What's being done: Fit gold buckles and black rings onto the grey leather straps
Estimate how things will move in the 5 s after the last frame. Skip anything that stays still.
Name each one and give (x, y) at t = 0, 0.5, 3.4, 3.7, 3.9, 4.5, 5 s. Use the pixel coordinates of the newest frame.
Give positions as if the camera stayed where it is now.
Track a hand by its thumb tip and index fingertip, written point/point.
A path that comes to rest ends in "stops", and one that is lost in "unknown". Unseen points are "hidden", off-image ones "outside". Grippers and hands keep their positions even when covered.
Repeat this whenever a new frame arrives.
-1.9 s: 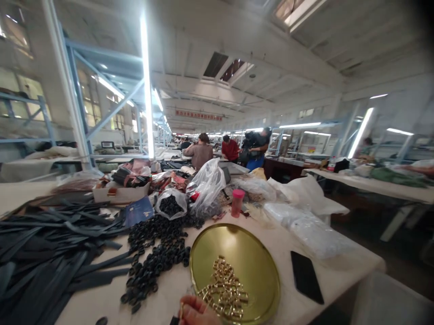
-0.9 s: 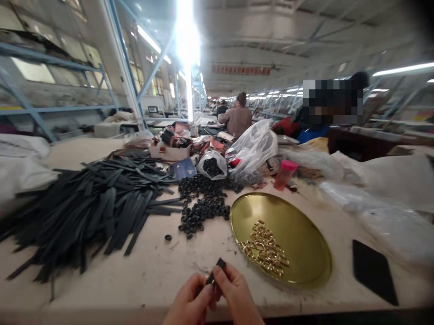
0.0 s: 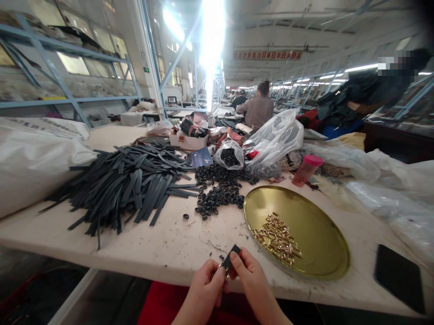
grey leather strap: (230, 261) (227, 262) hidden (226, 254) (224, 258) (217, 261) (223, 274)
gold buckle: (226, 269) (222, 271) hidden (220, 254) (221, 255) (229, 254) (239, 268)
right hand: (230, 254)/(230, 266) (223, 279)/(221, 269) unknown

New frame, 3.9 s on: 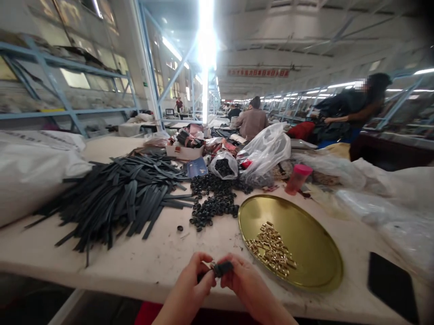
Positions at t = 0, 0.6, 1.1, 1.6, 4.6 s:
grey leather strap: (217, 271) (210, 274) (216, 288) (216, 316) (199, 251)
gold buckle: (214, 268) (223, 270) (234, 284) (237, 309) hidden
left hand: (216, 270)/(214, 264) (217, 277)/(214, 281) (218, 297)/(221, 289) outside/(227, 313) (161, 217)/(165, 210)
right hand: (227, 256)/(218, 266) (217, 271)/(221, 278) (221, 282)/(219, 288) (223, 307)/(222, 315) (226, 236)/(227, 229)

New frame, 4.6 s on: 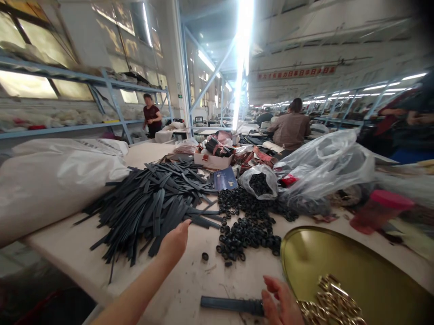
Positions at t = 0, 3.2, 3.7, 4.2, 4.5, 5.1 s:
grey leather strap: hidden hidden hidden (243, 320) (246, 324) (248, 305)
right hand: (271, 292)/(269, 277) (337, 278)/(331, 279) (319, 271)/(316, 271) outside outside outside/(258, 318)

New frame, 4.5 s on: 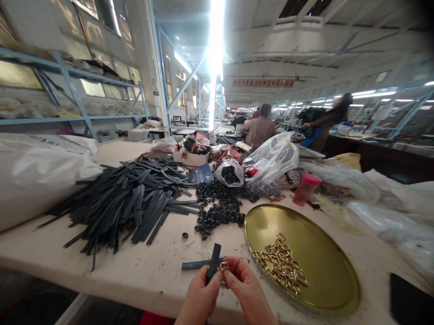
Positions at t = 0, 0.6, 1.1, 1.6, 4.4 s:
grey leather strap: (214, 264) (216, 253) (219, 283) (225, 291) (222, 274)
gold buckle: (224, 266) (224, 262) (219, 279) (220, 294) (224, 270)
left hand: (224, 269)/(220, 276) (221, 259)/(220, 269) (222, 287)/(223, 296) (223, 295)/(219, 310) (227, 272)/(217, 277)
right hand: (222, 269)/(223, 265) (222, 262)/(221, 258) (221, 278)/(220, 277) (224, 291)/(223, 301) (230, 268)/(226, 275)

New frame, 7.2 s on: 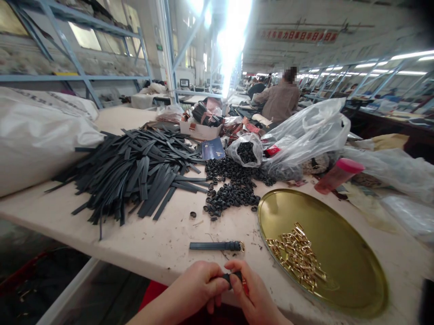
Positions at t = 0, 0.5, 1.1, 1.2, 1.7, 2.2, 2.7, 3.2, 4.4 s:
grey leather strap: (229, 278) (216, 241) (211, 257) (212, 261) (212, 257) stops
grey leather strap: (165, 201) (165, 201) (158, 225) (158, 239) (214, 287) (185, 238) (184, 276) (236, 288) (243, 266)
gold buckle: (244, 283) (235, 240) hidden hidden hidden hidden hidden hidden (246, 252)
black ring: hidden hidden hidden hidden hidden (218, 214) (219, 230) (247, 267) hidden
left hand: (223, 288)/(222, 299) (214, 229)/(211, 234) (159, 227)/(159, 224) (166, 237)/(166, 238) (223, 290)/(223, 288) (188, 240)/(195, 240) (197, 271)/(203, 262) (234, 295)/(237, 305) (242, 267)/(241, 274)
right hand: (231, 276)/(224, 270) (224, 233)/(222, 237) (231, 244)/(228, 242) (235, 246)/(233, 238) (225, 234)/(219, 235) (220, 216)/(215, 215) (218, 229)/(222, 234) (253, 267)/(248, 260) (279, 249)/(272, 245)

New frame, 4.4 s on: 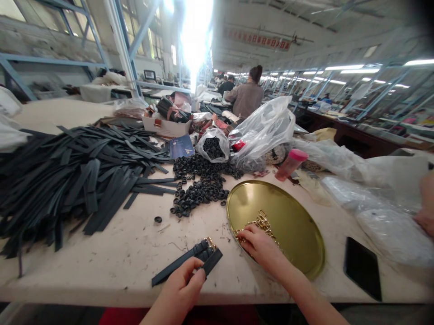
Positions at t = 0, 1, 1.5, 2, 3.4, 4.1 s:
grey leather strap: (205, 268) outside (199, 292) (193, 320) (109, 259) outside
gold buckle: (239, 235) (204, 293) (198, 289) (197, 299) hidden (185, 303)
black ring: hidden hidden hidden hidden (152, 231) (195, 288)
left hand: (206, 269)/(206, 277) (205, 313)/(209, 313) (203, 290)/(199, 299) (199, 306)/(197, 318) (132, 250)/(135, 262) (184, 311)/(193, 293)
right hand: (244, 241)/(239, 238) (204, 304)/(203, 284) (203, 276)/(200, 283) (204, 306)/(202, 303) (153, 231)/(154, 238) (196, 292)/(192, 285)

